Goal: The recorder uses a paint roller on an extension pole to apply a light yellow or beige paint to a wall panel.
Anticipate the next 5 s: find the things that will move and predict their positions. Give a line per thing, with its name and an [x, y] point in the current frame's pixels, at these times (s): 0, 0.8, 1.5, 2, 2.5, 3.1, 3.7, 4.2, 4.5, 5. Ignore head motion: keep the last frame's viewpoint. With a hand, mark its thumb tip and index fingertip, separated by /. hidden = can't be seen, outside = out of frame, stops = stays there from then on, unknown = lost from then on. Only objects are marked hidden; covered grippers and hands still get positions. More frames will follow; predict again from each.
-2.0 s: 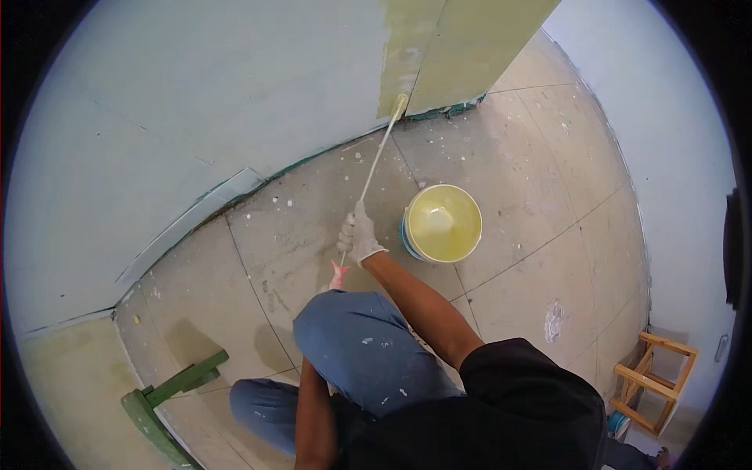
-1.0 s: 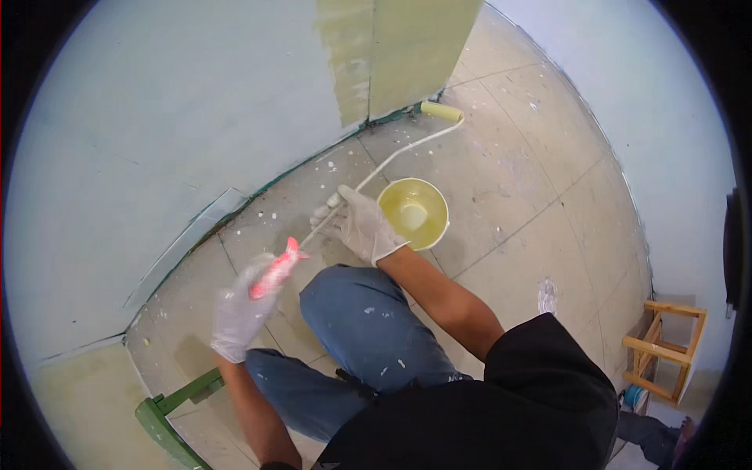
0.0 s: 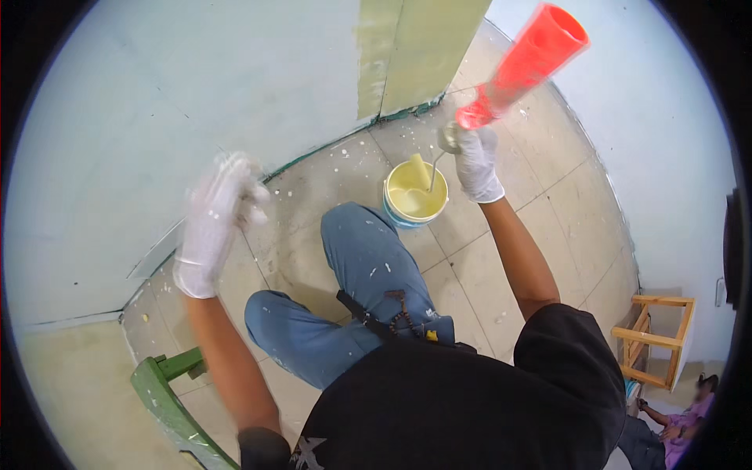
long paint roller with pink handle: [450, 141] [460, 162] [463, 161] [476, 201] [504, 226] [503, 235] [521, 237] [526, 237] [512, 264] [488, 286]
blue and white paint bucket: [415, 194] [415, 194] [419, 192] [447, 208] [453, 216] stops
left hand: [241, 158]/[261, 168] [305, 258]/[311, 258] [394, 194]/[385, 188] [434, 202]/[435, 181] [444, 213]/[451, 196] stops
right hand: [457, 122]/[448, 135] [475, 137]/[486, 117] [503, 117]/[510, 128] [527, 223]/[531, 222] [565, 231]/[559, 237] [567, 238]/[551, 258] [608, 255]/[594, 250] [592, 265]/[601, 267] [556, 305]/[562, 285] [512, 338]/[520, 320]

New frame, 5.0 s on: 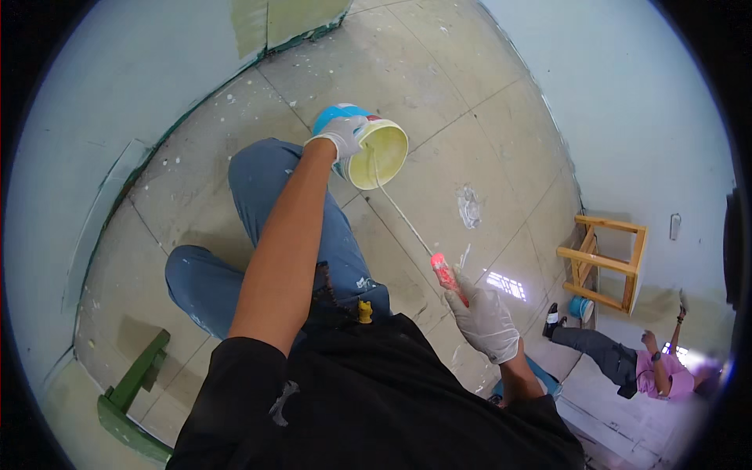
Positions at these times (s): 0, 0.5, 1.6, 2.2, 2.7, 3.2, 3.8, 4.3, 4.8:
long paint roller with pink handle: [415, 231] [436, 244] [378, 204] [366, 228] [380, 230] [369, 218] [379, 201] [416, 155] [397, 117]
blue and white paint bucket: [367, 147] [365, 148] [313, 112] [312, 118] [303, 114] [300, 113] [321, 97] [336, 50] [262, 44]
left hand: [359, 149]/[366, 125] [359, 151]/[367, 126] [328, 120]/[312, 104] [331, 134]/[312, 112] [323, 121]/[297, 112] [316, 128]/[291, 115] [323, 118]/[299, 109] [320, 82]/[302, 75] [244, 86]/[232, 83]
right hand: [453, 293]/[459, 269] [484, 305]/[482, 289] [412, 282]/[426, 250] [393, 304]/[397, 307] [407, 308]/[402, 325] [396, 292]/[400, 300] [402, 272]/[410, 275] [449, 250]/[457, 246] [468, 220]/[478, 210]

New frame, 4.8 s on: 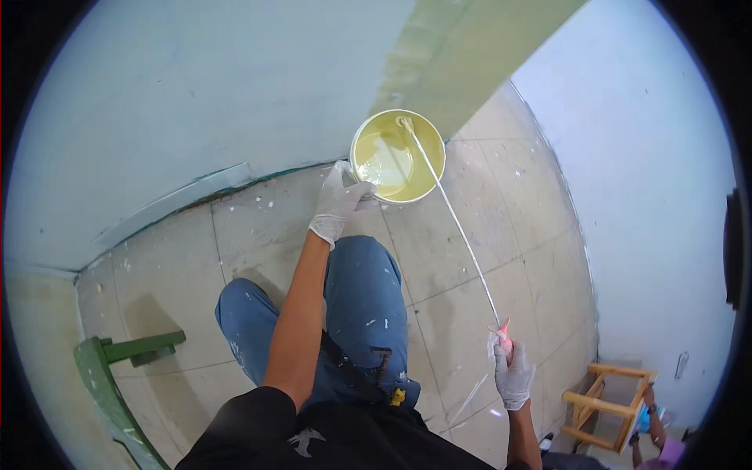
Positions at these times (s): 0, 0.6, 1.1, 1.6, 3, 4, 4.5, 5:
long paint roller with pink handle: [470, 253] [422, 217] [402, 219] [350, 262] [310, 277] [331, 274] [333, 266] [339, 266]
blue and white paint bucket: [397, 156] [297, 170] [262, 210] [270, 219] [245, 224] [264, 233] [257, 219] [240, 201]
left hand: [372, 184]/[362, 175] [266, 201]/[260, 191] [226, 230]/[226, 210] [240, 240]/[236, 222] [228, 258]/[218, 246] [251, 265]/[239, 256] [253, 258]/[239, 250] [247, 244]/[227, 239]
right hand: [499, 348]/[509, 341] [505, 301]/[515, 289] [503, 271]/[512, 253] [449, 306]/[439, 276] [406, 321]/[376, 285] [421, 312]/[403, 276] [421, 317]/[411, 277] [412, 319]/[407, 281]

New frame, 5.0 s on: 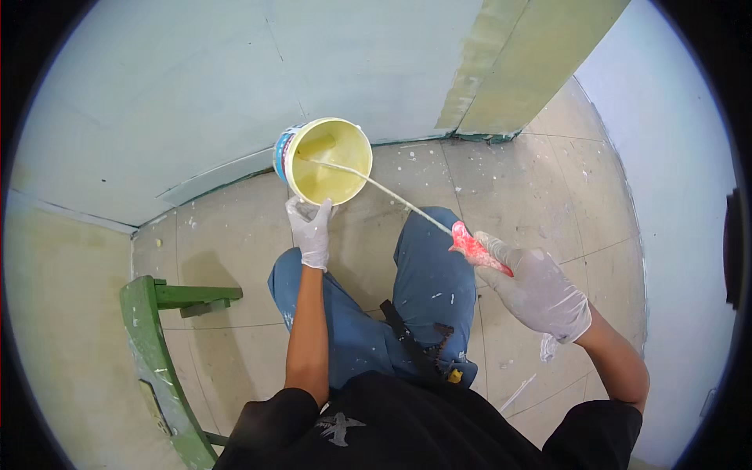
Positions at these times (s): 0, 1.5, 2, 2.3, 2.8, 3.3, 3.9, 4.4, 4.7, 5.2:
long paint roller with pink handle: [425, 216] [420, 200] [416, 215] [412, 218] [419, 223] [428, 202] [415, 166] [401, 192] [407, 193] [423, 186]
blue and white paint bucket: [325, 161] [328, 142] [314, 136] [314, 138] [322, 140] [321, 144] [328, 145] [330, 147] [335, 148] [323, 153]
left hand: [328, 202]/[308, 195] [345, 183]/[322, 182] [335, 176]/[313, 176] [337, 177]/[313, 178] [342, 180]/[320, 179] [342, 182]/[321, 183] [345, 186]/[326, 185] [347, 188]/[327, 187] [348, 191]/[327, 190] [338, 194]/[316, 190]
right hand: [489, 272]/[486, 240] [516, 283]/[512, 240] [503, 302]/[504, 273] [494, 305]/[489, 297] [499, 307]/[497, 277] [544, 279]/[517, 244] [551, 215]/[509, 176] [517, 253]/[494, 206] [520, 244]/[505, 196] [525, 217]/[513, 216]

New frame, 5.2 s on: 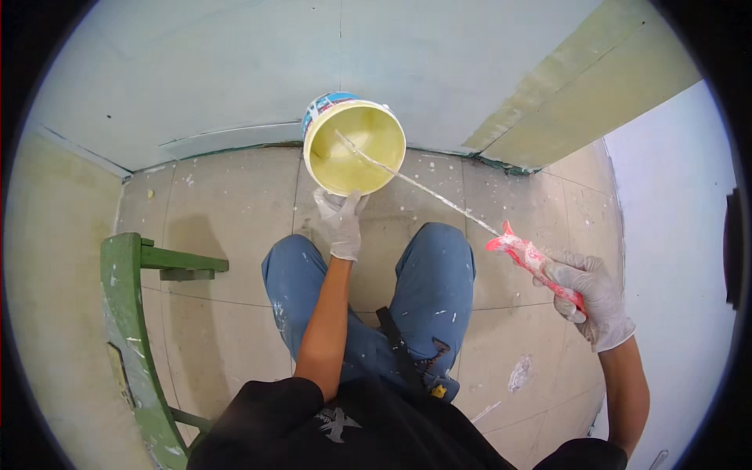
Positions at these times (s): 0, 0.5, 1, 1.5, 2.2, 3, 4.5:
long paint roller with pink handle: [462, 211] [460, 222] [449, 226] [413, 229] [407, 253] [461, 236] [505, 235]
blue and white paint bucket: [354, 145] [334, 135] [357, 141] [363, 140] [350, 132] [349, 154] [381, 214]
left hand: [359, 192]/[336, 181] [344, 177]/[320, 173] [350, 179]/[331, 171] [355, 181]/[336, 173] [349, 176]/[328, 169] [338, 188]/[323, 179] [364, 235]/[356, 228]
right hand: [552, 268]/[537, 262] [549, 305]/[535, 300] [529, 297]/[500, 310] [467, 307]/[436, 326] [457, 346]/[446, 365] [540, 322]/[550, 290] [492, 303]/[480, 316]

